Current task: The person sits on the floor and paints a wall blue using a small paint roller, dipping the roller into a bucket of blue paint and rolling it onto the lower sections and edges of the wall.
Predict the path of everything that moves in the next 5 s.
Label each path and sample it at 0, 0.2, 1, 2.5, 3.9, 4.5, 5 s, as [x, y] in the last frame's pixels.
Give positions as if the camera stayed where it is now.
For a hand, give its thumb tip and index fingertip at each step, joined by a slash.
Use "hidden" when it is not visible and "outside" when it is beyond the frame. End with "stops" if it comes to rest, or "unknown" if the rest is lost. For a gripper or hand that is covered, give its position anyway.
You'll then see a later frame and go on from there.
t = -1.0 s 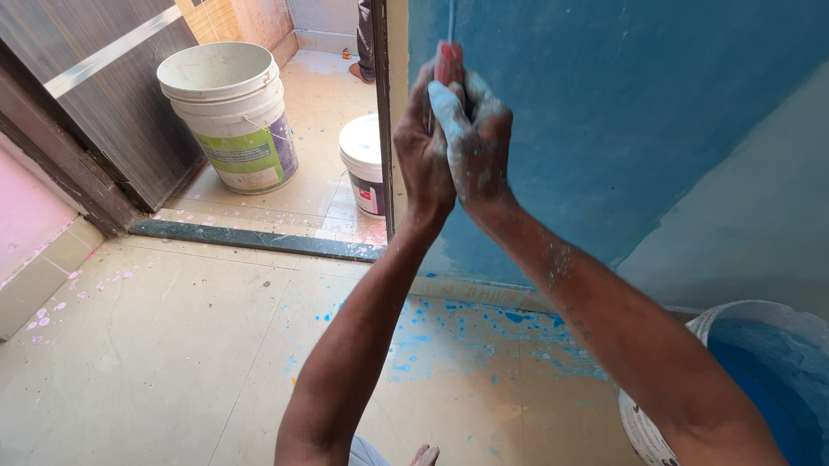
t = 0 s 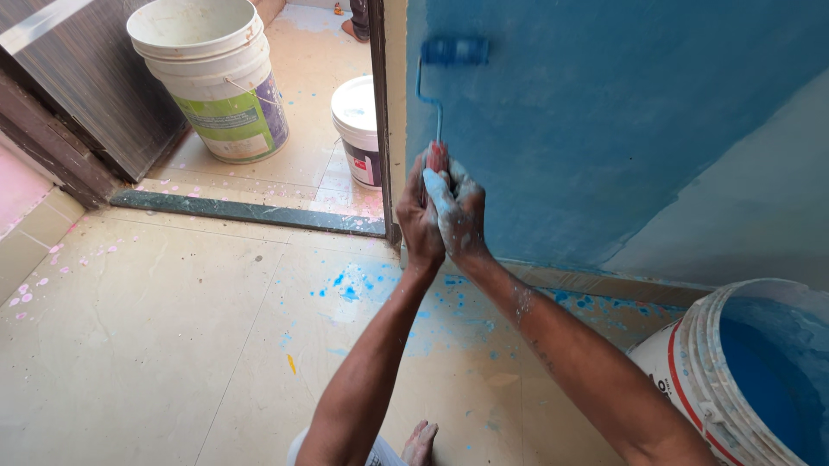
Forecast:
small paint roller with red handle: [439, 123] [438, 163] [428, 250] [437, 152] [446, 219] [445, 280] [443, 279]
left hand: [439, 178]/[427, 146] [438, 215]/[427, 188] [427, 288]/[423, 272] [432, 204]/[425, 176] [442, 260]/[438, 241] [442, 309]/[437, 299] [442, 305]/[436, 298]
right hand: [432, 175]/[428, 158] [431, 210]/[425, 198] [427, 290]/[423, 280] [432, 199]/[424, 197] [441, 257]/[435, 254] [441, 311]/[434, 311] [438, 305]/[435, 311]

